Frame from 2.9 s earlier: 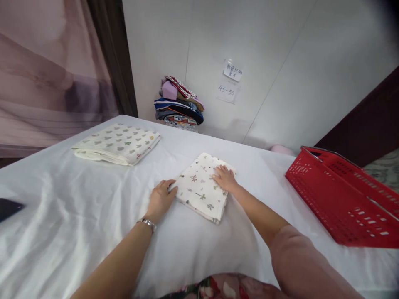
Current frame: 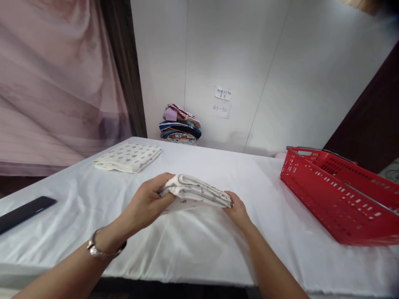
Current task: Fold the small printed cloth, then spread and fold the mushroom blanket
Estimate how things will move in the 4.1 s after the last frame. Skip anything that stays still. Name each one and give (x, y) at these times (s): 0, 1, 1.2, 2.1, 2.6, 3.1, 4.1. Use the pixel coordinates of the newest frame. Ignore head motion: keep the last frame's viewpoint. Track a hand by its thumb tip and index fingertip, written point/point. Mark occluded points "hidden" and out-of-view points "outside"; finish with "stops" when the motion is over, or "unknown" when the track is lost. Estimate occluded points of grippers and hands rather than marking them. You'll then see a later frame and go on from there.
white folded cloth with small plant and animal prints: (197, 192) (202, 216) (201, 217) (202, 214) (202, 217) (201, 217) (196, 214)
left hand: (177, 191)/(181, 184) (178, 187)/(176, 179) (185, 187)/(187, 181) (183, 188)/(187, 186) (183, 184)/(185, 184) stops
right hand: (225, 206)/(224, 193) (225, 190)/(229, 181) (224, 189)/(224, 181) (225, 186)/(221, 185) (224, 185)/(222, 185) (224, 187)/(224, 182) (212, 195)/(214, 182)

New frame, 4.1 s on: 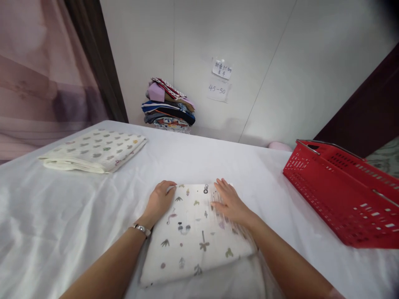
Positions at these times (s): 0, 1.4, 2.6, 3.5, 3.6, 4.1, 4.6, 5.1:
white folded cloth with small plant and animal prints: (197, 230) (197, 230) (227, 237) (240, 274) stops
left hand: (174, 187)/(176, 187) (184, 215)/(183, 200) (190, 246)/(181, 224) (179, 213)/(181, 203) (192, 213)/(195, 200) (197, 213)/(195, 199) stops
right hand: (214, 201)/(215, 183) (209, 218)/(211, 197) (253, 200)/(248, 186) outside/(195, 255) outside/(196, 255) (229, 209)/(229, 191) (240, 191)/(239, 191) (238, 188)/(241, 191)

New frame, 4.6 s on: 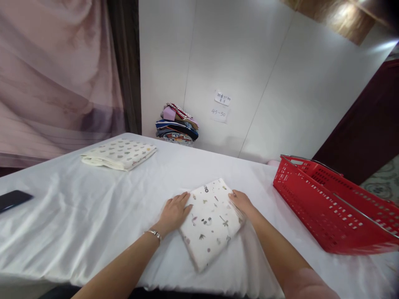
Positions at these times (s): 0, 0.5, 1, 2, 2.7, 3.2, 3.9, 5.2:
white folded cloth with small plant and animal prints: (210, 220) (210, 220) (210, 219) (209, 222) (209, 222) (211, 220) (219, 218) (217, 217)
left hand: (190, 206)/(191, 195) (190, 205)/(190, 195) (190, 206)/(190, 195) (190, 206)/(190, 195) (190, 205)/(190, 195) (191, 205)/(191, 195) (196, 215)/(194, 205) (193, 216)/(191, 204)
right hand: (230, 194)/(230, 195) (229, 192)/(232, 196) (225, 184)/(227, 191) (207, 187)/(210, 179) (214, 195)/(217, 185) (232, 194)/(234, 189) (238, 192)/(240, 188) (200, 187)/(205, 181)

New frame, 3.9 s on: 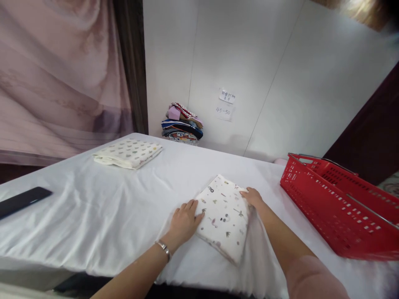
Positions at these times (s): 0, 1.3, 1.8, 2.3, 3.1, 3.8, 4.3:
white folded cloth with small plant and animal prints: (224, 216) (222, 215) (222, 215) (219, 214) (219, 211) (218, 209) (216, 208)
left hand: (201, 213)/(199, 203) (198, 214)/(196, 202) (198, 210)/(196, 201) (200, 196)/(196, 203) (201, 201)/(197, 201) (198, 191)/(199, 191) (197, 193)/(198, 191)
right hand: (243, 190)/(245, 187) (205, 185)/(210, 179) (230, 192)/(233, 184) (240, 208)/(250, 201) (236, 198)/(244, 190) (201, 189)/(203, 190) (202, 189)/(202, 190)

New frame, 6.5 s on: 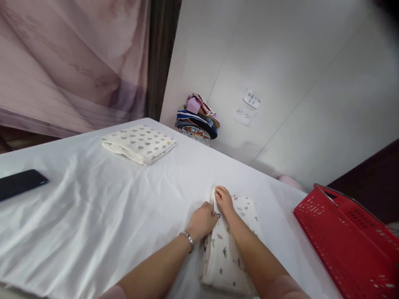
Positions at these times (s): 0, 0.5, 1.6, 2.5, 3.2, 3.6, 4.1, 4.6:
white folded cloth with small plant and animal prints: (232, 241) (231, 240) (235, 238) (253, 239) (252, 237) (254, 236) (248, 239) (239, 234)
left hand: (213, 214)/(212, 215) (213, 213)/(211, 215) (214, 212)/(211, 209) (220, 205)/(218, 208) (218, 196)/(218, 192) (226, 206)/(226, 196) (223, 197)/(222, 194) (212, 196)/(211, 191)

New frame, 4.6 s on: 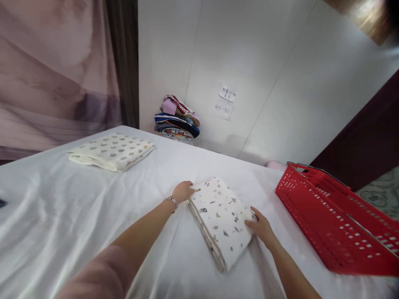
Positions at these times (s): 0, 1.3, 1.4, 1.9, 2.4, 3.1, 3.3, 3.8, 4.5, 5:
white folded cloth with small plant and animal prints: (221, 220) (217, 206) (216, 205) (214, 203) (213, 203) (212, 205) stops
left hand: (193, 191)/(193, 186) (184, 198)/(186, 201) stops
right hand: (248, 219)/(251, 206) (195, 191)/(194, 194) (196, 188)/(196, 193) (197, 188)/(196, 195) (200, 185)/(200, 190) (198, 184)/(198, 186) (198, 181)/(198, 185) (200, 178)/(200, 183) (202, 179)/(201, 181) (200, 176)/(200, 178)

